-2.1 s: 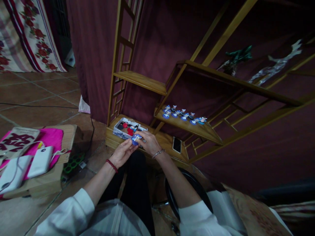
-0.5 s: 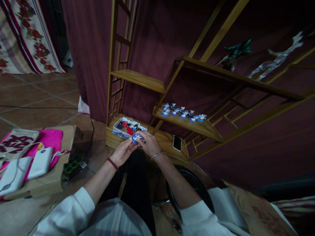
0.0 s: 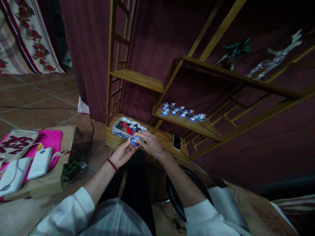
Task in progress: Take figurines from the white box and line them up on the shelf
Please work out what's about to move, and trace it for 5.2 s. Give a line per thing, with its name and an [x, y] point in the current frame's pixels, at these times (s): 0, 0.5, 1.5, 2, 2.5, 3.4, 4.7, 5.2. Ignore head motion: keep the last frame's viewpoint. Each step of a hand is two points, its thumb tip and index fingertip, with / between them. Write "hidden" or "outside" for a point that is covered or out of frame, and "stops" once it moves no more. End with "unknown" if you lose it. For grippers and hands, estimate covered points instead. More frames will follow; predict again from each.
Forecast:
blue and white figurine on a round blue base: [135, 140] [136, 139] [138, 134] stops
left hand: [131, 138]/[135, 140] [132, 138]/[135, 138] [133, 135]/[137, 134] [134, 136]/[136, 135] [134, 135]/[137, 134] [133, 136]/[137, 136] [135, 137]/[137, 138] [137, 137]/[135, 132]
right hand: [136, 140]/[132, 137] [136, 139]/[133, 135] [141, 136]/[139, 128] [141, 135]/[139, 127] [141, 136]/[138, 128] [139, 136]/[135, 130] [139, 136]/[136, 129] [139, 135]/[137, 128]

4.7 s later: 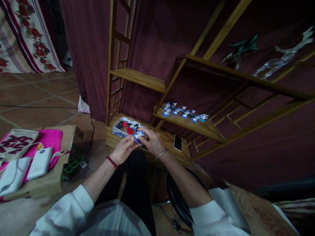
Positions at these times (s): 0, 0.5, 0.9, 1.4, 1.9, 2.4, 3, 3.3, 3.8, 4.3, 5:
left hand: [135, 138]/[137, 139] [137, 139]/[135, 133] [135, 137]/[136, 136] [132, 136]/[136, 136] [132, 134]/[138, 133] [134, 137]/[137, 136] [134, 140]/[137, 137] [134, 139]/[137, 138] [134, 140]/[137, 137] [135, 141]/[137, 137] [135, 140]/[134, 133]
right hand: [139, 137]/[136, 130] [140, 136]/[137, 129] [139, 135]/[136, 129] [138, 136]/[134, 130] [139, 136]/[137, 128] [139, 136]/[138, 128] [139, 137]/[138, 130] [139, 137]/[138, 131] [139, 137]/[136, 131] [138, 137]/[134, 132] [135, 135]/[139, 136]

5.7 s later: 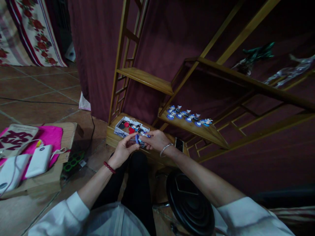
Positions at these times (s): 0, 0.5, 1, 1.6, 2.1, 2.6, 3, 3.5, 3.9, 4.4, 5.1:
blue and white figurine on a round blue base: [141, 138] [141, 137] [139, 136] [138, 136] [137, 138] [137, 137] [139, 136] [140, 135] [138, 136] [137, 135] [145, 129]
left hand: [140, 146]/[139, 134] [138, 145]/[138, 134] [138, 143]/[139, 136] [136, 142]/[139, 138] [135, 142]/[139, 139] [136, 142]/[137, 136] [137, 142]/[137, 137] [139, 142]/[138, 136] [137, 141]/[139, 139] [137, 141]/[138, 134] [144, 136]/[143, 129]
right hand: [139, 137]/[144, 143] [140, 137]/[140, 138] [140, 138]/[139, 135] [138, 139]/[135, 133] [138, 139]/[133, 135] [138, 138]/[135, 135] [139, 138]/[138, 136] [140, 137]/[143, 139] [139, 137]/[137, 133] [138, 136]/[134, 130] [145, 136]/[146, 125]

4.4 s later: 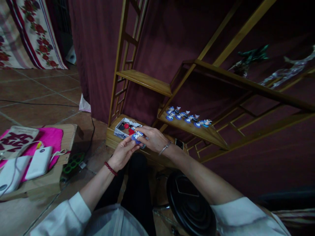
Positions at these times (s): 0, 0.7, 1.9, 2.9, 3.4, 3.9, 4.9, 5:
blue and white figurine on a round blue base: [137, 136] [143, 130] [174, 128] [184, 128] [186, 124] [183, 122] stops
left hand: [136, 142]/[138, 135] [143, 137]/[143, 130] [176, 131]/[175, 126] [187, 132]/[187, 127] [184, 133]/[183, 125] [185, 132]/[181, 122] [182, 131]/[180, 122] [182, 131]/[180, 122]
right hand: [138, 137]/[133, 131] [145, 137]/[145, 126] [173, 133]/[175, 125] [185, 132]/[184, 126] [185, 128]/[189, 119] [181, 125]/[185, 118] stops

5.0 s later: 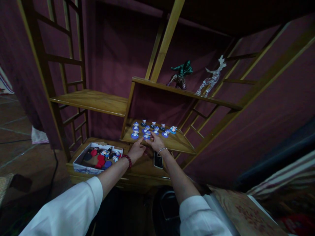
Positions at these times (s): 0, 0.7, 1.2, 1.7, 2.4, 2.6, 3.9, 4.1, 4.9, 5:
left hand: [146, 148]/[144, 137] [143, 153]/[143, 139] [142, 155]/[141, 141] [142, 155]/[143, 140] [141, 155]/[142, 141] [141, 156]/[142, 141] [125, 162]/[126, 158] unknown
right hand: [146, 140]/[147, 132] [154, 129]/[154, 124] [147, 129]/[144, 124] [146, 130]/[144, 126] [147, 129]/[144, 122] [149, 126]/[147, 122] [126, 156]/[123, 155] [119, 159]/[116, 159] [112, 162]/[110, 161] [112, 162]/[110, 161]

